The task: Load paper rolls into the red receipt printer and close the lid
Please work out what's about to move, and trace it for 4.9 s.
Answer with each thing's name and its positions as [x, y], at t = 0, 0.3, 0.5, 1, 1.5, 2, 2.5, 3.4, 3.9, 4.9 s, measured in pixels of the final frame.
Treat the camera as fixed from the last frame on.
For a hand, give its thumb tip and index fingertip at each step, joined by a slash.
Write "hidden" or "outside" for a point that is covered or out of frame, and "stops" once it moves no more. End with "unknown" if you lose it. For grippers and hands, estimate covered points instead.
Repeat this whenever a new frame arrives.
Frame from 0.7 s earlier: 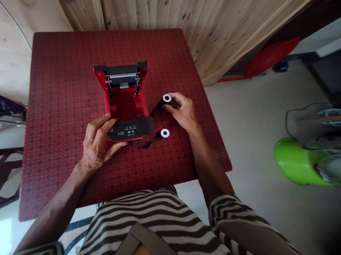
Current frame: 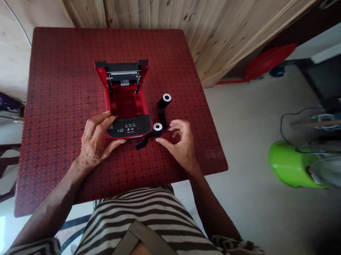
black paper roll with white end: [157, 129] [163, 134] [161, 134] [159, 137] [121, 111] [122, 109] [123, 109] stops
left hand: [125, 141]/[117, 117] [125, 142]/[115, 117] [125, 141]/[115, 117] [125, 142]/[116, 118] [122, 141]/[115, 119] [126, 142]/[115, 118] [127, 143]/[115, 117] [103, 131]/[98, 107] [110, 91]/[121, 82] [126, 148]/[122, 111]
right hand: [157, 137]/[169, 123] [154, 134]/[156, 127] [151, 137]/[159, 123] [160, 141]/[161, 133] [130, 112]/[121, 112] [131, 108]/[123, 114] [130, 107]/[125, 111] [126, 112]/[120, 118] [137, 126]/[126, 127] [148, 124]/[143, 117]

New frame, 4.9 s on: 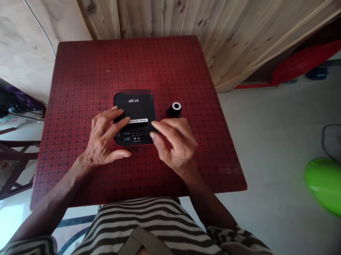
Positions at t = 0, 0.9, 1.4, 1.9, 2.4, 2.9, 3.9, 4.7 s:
red and black receipt printer: [135, 119] [135, 120] [134, 116] [133, 111] stops
black paper roll with white end: [175, 109] [175, 109] [175, 109] [175, 109] [175, 109] [175, 109] [174, 109] [133, 117]
black paper roll with white end: [133, 118] [133, 118] [133, 118] [133, 118] [132, 117] [169, 153] [160, 156] [160, 156]
left hand: [131, 157]/[129, 120] [125, 146]/[118, 130] [128, 146]/[118, 131] stops
right hand: [154, 134]/[149, 127] [161, 131]/[151, 131] [162, 131]/[151, 133] [136, 115]/[132, 119] [134, 116]/[132, 116] [172, 160]/[163, 148] [173, 115]/[171, 107] [140, 116]/[133, 117]

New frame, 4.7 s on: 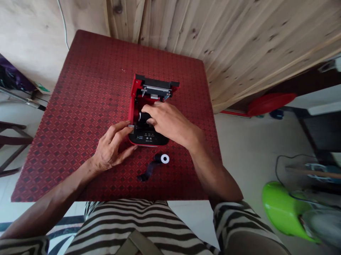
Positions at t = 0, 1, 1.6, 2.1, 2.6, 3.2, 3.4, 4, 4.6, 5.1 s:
red and black receipt printer: [150, 111] [150, 111] [151, 118] [152, 118] [146, 119] [147, 119] [147, 119] [151, 114] stops
black paper roll with white end: [145, 117] [150, 119] [150, 119] [150, 119] [150, 119] [150, 119] [150, 119] [150, 119] [145, 114] [195, 116]
left hand: [135, 146]/[134, 127] [151, 92]/[142, 57] [143, 138]/[149, 116] [142, 157]/[151, 118] [133, 146]/[134, 129] [132, 143]/[135, 129] [131, 143]/[134, 129] [135, 144]/[134, 129] [134, 145]/[137, 129] [135, 144]/[138, 127]
right hand: [152, 117]/[144, 117] [153, 127]/[149, 132] [154, 134]/[150, 134] [182, 132]/[182, 119] [165, 123]/[158, 125] [163, 123]/[158, 124] [163, 123]/[158, 125] [176, 117]/[171, 115] [144, 117]/[139, 115] [182, 122]/[186, 114]

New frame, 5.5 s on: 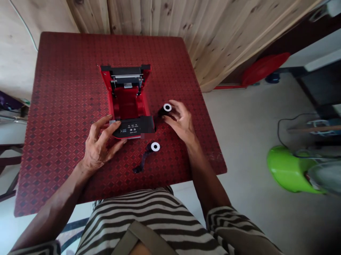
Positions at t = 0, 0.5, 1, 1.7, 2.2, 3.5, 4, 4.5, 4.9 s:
red and black receipt printer: [129, 104] [129, 104] [129, 104] [129, 104] [129, 104] [131, 111] stops
black paper roll with white end: [154, 147] [154, 146] [131, 107] [128, 110] stops
left hand: [124, 139]/[120, 122] [125, 140]/[120, 122] [124, 141]/[121, 123] [124, 142]/[120, 123] [116, 80]/[101, 47] [130, 143]/[126, 110] [125, 139]/[115, 124] stops
right hand: [163, 117]/[168, 104] [153, 150]/[151, 142] [137, 108]/[124, 106] [132, 108]/[124, 110] [134, 119]/[130, 127] [145, 127]/[143, 115] [153, 134]/[149, 114] [144, 137]/[147, 114] [144, 136]/[147, 114]

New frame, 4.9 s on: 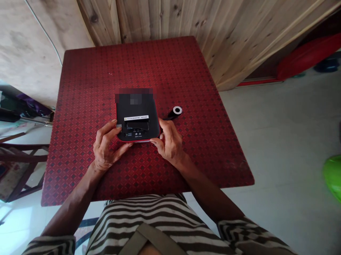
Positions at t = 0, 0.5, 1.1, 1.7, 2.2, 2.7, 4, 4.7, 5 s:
red and black receipt printer: [137, 116] [137, 116] [135, 109] stops
black paper roll with white end: [175, 112] [175, 112] [175, 112] [175, 112] [175, 112] [175, 112] [151, 116] [136, 116] [135, 115]
black paper roll with white end: [135, 116] [135, 116] [135, 116] [133, 114] [133, 111] [160, 157] [157, 159] stops
right hand: [150, 140]/[153, 118] [150, 139]/[156, 119] [140, 109]/[138, 114] [134, 111]/[130, 114] [137, 111]/[130, 111] [161, 162]/[157, 154] [153, 126]/[142, 118] [138, 112]/[134, 118] [144, 127]/[123, 126]

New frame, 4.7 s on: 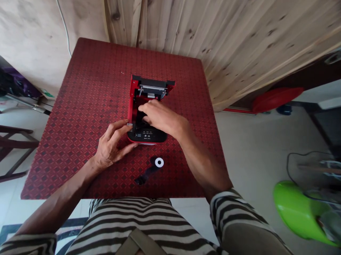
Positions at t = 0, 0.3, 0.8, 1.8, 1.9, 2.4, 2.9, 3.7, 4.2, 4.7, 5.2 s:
red and black receipt printer: [149, 110] [149, 110] [147, 115] [147, 119] [147, 119] [144, 118] [146, 118] [146, 114] [148, 111] stops
black paper roll with white end: [143, 118] [145, 116] [145, 116] [145, 116] [145, 116] [145, 116] [145, 116] [145, 116] [144, 115] [142, 114] [156, 109]
left hand: [136, 143]/[133, 126] [134, 144]/[129, 122] [147, 92]/[146, 73] [142, 149]/[145, 120] [144, 148]/[145, 119] [132, 143]/[131, 125] [134, 143]/[131, 124] [136, 142]/[131, 126] [134, 143]/[133, 125] stops
right hand: [146, 114]/[141, 119] [155, 129]/[136, 124] [151, 132]/[142, 134] [173, 132]/[171, 125] [182, 124]/[175, 120] [162, 124]/[156, 126] [160, 124]/[158, 128] [158, 125]/[155, 127] [145, 115]/[139, 115] [143, 115]/[139, 113] [153, 114]/[149, 107]

